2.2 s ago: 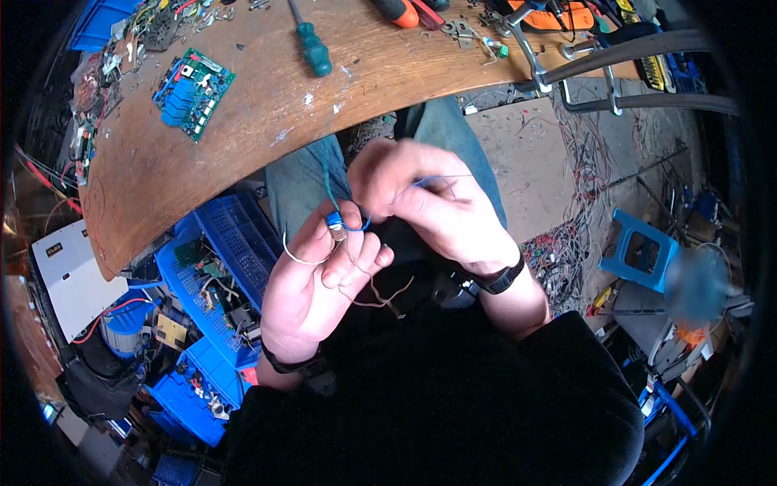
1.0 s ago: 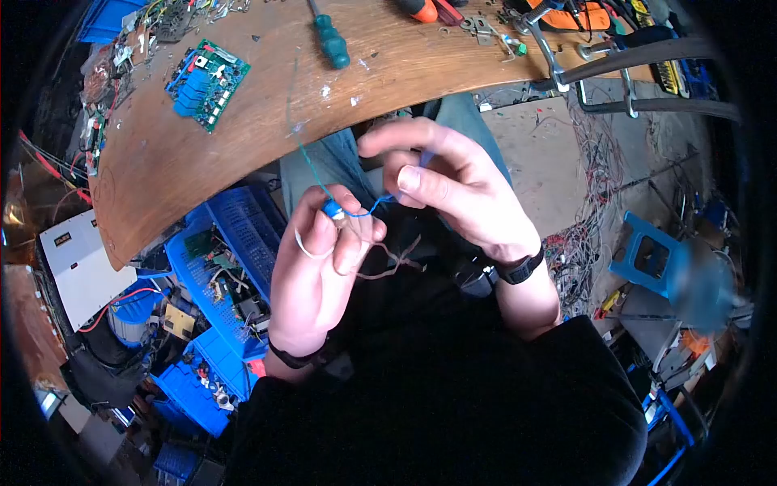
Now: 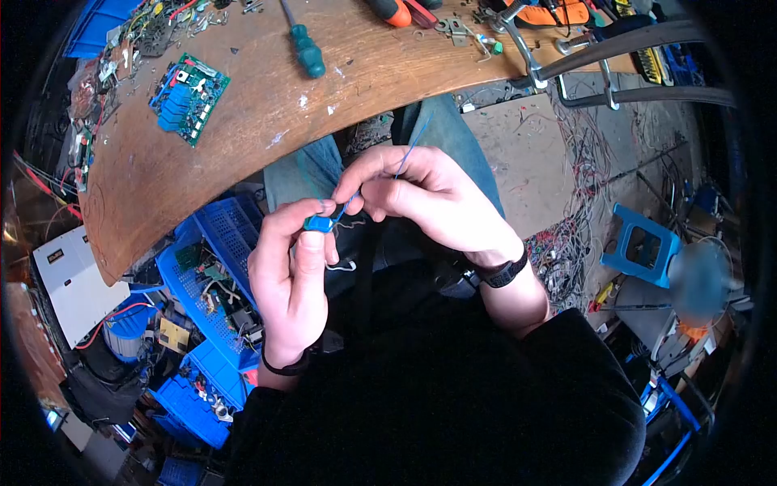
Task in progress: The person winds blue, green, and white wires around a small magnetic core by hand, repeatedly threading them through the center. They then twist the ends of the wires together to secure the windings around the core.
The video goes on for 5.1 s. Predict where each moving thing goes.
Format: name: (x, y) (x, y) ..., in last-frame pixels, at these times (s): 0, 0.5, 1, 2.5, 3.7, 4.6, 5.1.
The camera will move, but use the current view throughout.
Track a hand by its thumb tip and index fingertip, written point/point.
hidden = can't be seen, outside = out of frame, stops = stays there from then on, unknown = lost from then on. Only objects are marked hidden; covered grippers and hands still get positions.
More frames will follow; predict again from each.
small magnetic core wound with colored wires: (321, 224) (310, 228) (326, 224) (309, 212) (321, 215) (310, 224) (308, 225)
left hand: (312, 231)/(322, 206) (301, 228)/(314, 208) (304, 216)/(342, 225) (289, 213)/(326, 205) (303, 221)/(329, 196) (303, 227)/(308, 203) (299, 230)/(309, 205)
right hand: (372, 187)/(345, 197) (371, 207)/(353, 211) (376, 216)/(361, 230) (359, 218)/(342, 215) (362, 198)/(353, 210) (406, 146)/(374, 167) (361, 192)/(349, 180)

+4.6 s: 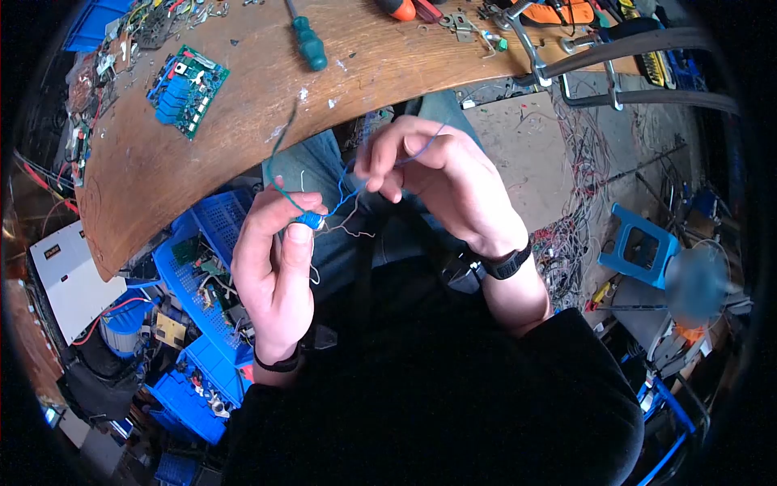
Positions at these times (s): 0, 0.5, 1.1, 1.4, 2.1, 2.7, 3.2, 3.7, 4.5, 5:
small magnetic core wound with colored wires: (311, 220) (308, 221) (315, 216) (318, 216) (315, 227) (329, 228) (314, 228) (329, 220) stops
left hand: (303, 223)/(309, 199) (299, 226)/(310, 200) (296, 220)/(309, 196) (301, 213)/(327, 195) (306, 236)/(309, 208) (309, 214)/(338, 205) (301, 236)/(301, 210) (309, 221)/(318, 202) (307, 228)/(308, 202) (307, 219)/(323, 198)
right hand: (410, 142)/(377, 162) (364, 188)/(351, 175) (353, 223)/(340, 210) (358, 219)/(339, 200) (364, 217)/(366, 213) (366, 215)/(344, 226) (408, 153)/(384, 153) (361, 238)/(350, 219) (401, 150)/(395, 137) (359, 233)/(345, 221)

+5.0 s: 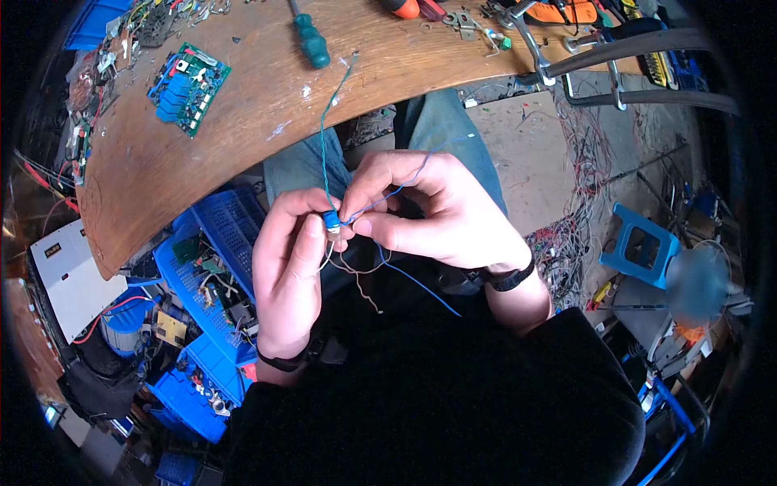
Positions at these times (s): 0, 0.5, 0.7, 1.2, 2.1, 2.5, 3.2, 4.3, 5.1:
small magnetic core wound with colored wires: (331, 222) (315, 217) (314, 216) (329, 212) (322, 217) (305, 201) (330, 217) (337, 223) (329, 209)
left hand: (310, 217)/(327, 196) (297, 221)/(318, 192) (296, 216)/(317, 193) (306, 210)/(337, 192) (304, 218)/(319, 195) (291, 209)/(295, 186) (302, 222)/(318, 192) (316, 234)/(321, 199) (319, 215)/(318, 189)
right hand: (363, 232)/(349, 219) (377, 162)/(370, 154) (383, 199)/(352, 189) (380, 187)/(342, 182) (375, 208)/(363, 186) (497, 127)/(480, 92) (364, 222)/(365, 203) (358, 220)/(359, 210) (359, 218)/(336, 190)

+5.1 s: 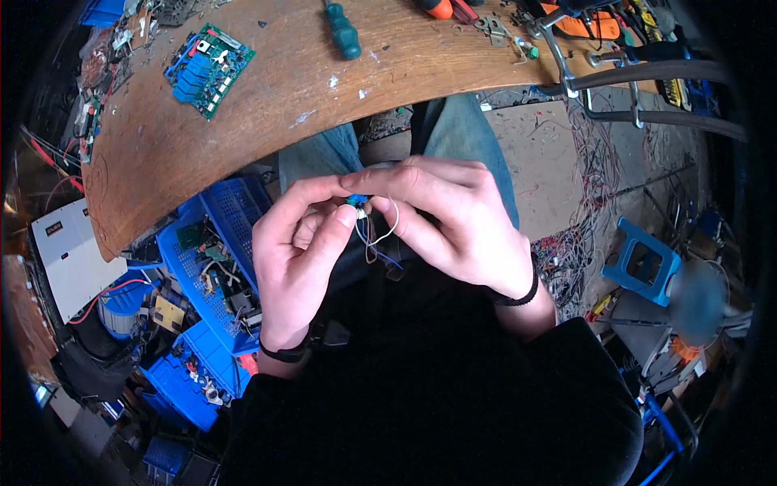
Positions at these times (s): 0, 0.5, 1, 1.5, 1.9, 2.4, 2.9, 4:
small magnetic core wound with colored wires: (358, 203) (356, 204) (360, 217) (340, 210) (333, 209) (352, 223) (359, 217) (349, 205)
left hand: (346, 209)/(347, 182) (344, 210)/(351, 189) (351, 216)/(354, 197) (331, 215)/(328, 198) (320, 224)/(302, 201) (338, 233)/(325, 208) (338, 230)/(337, 190) (354, 218)/(337, 194)
right hand: (388, 215)/(368, 184) (381, 204)/(389, 187) (392, 233)/(397, 213) (438, 203)/(477, 198) (407, 181)/(411, 166) (376, 225)/(371, 210) (383, 201)/(391, 190) (371, 231)/(363, 194)

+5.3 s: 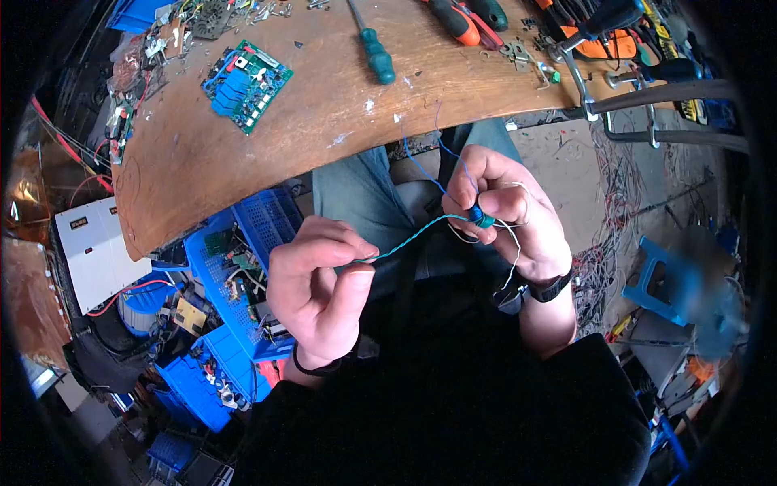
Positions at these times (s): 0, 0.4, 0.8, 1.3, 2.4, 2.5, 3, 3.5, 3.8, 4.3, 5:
small magnetic core wound with colored wires: (481, 216) (492, 208) (474, 209) (460, 211) (452, 206) (452, 206) (452, 201) (471, 202) (484, 192) (452, 216) (441, 209)
left hand: (366, 275)/(343, 253) (340, 266)/(330, 240) (400, 307)/(399, 290) (415, 302)/(413, 288) (415, 299)/(432, 281) (416, 298)/(432, 283) (418, 302)/(432, 273) (417, 282)/(401, 257) (411, 270)/(393, 251) (413, 266)/(407, 242) (395, 255)/(382, 246)
right hand: (481, 204)/(470, 201) (494, 193)/(482, 193) (472, 190)/(461, 193) (470, 193)/(445, 193) (456, 189)/(437, 191) (455, 187)/(436, 189) (458, 186)/(437, 186) (477, 188)/(457, 188) (484, 178)/(474, 174) (460, 195)/(439, 196) (449, 212)/(434, 179)

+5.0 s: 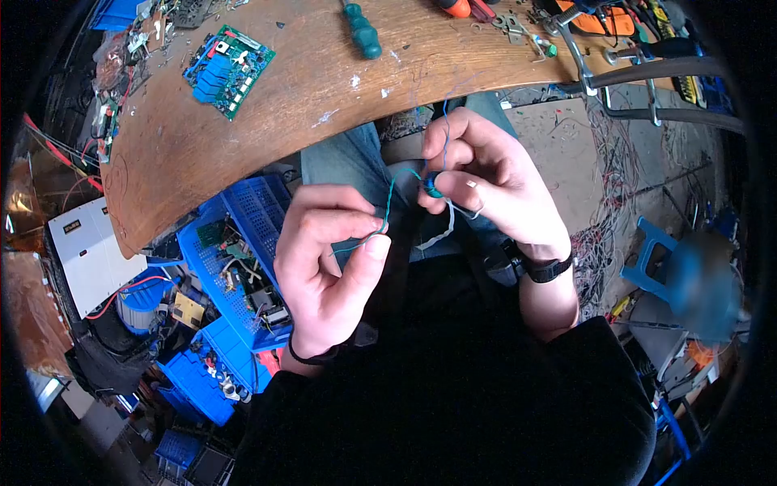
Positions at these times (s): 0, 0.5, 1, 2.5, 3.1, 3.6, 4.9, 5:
small magnetic core wound with colored wires: (433, 185) (428, 197) (431, 212) (443, 202) (449, 193) (418, 224) (428, 184) (436, 163)
left hand: (385, 236)/(369, 227) (403, 239)/(388, 226) (360, 206)/(344, 200) (391, 211)/(381, 203) (394, 228)/(386, 217) (358, 197)/(349, 198) (361, 200)/(349, 199) (390, 220)/(368, 210)
right hand: (442, 187)/(425, 153) (423, 200)/(389, 173) (396, 227)/(403, 219) (409, 200)/(418, 193) (411, 180)/(423, 175) (412, 232)/(406, 228) (424, 209)/(413, 186) (433, 180)/(438, 165)

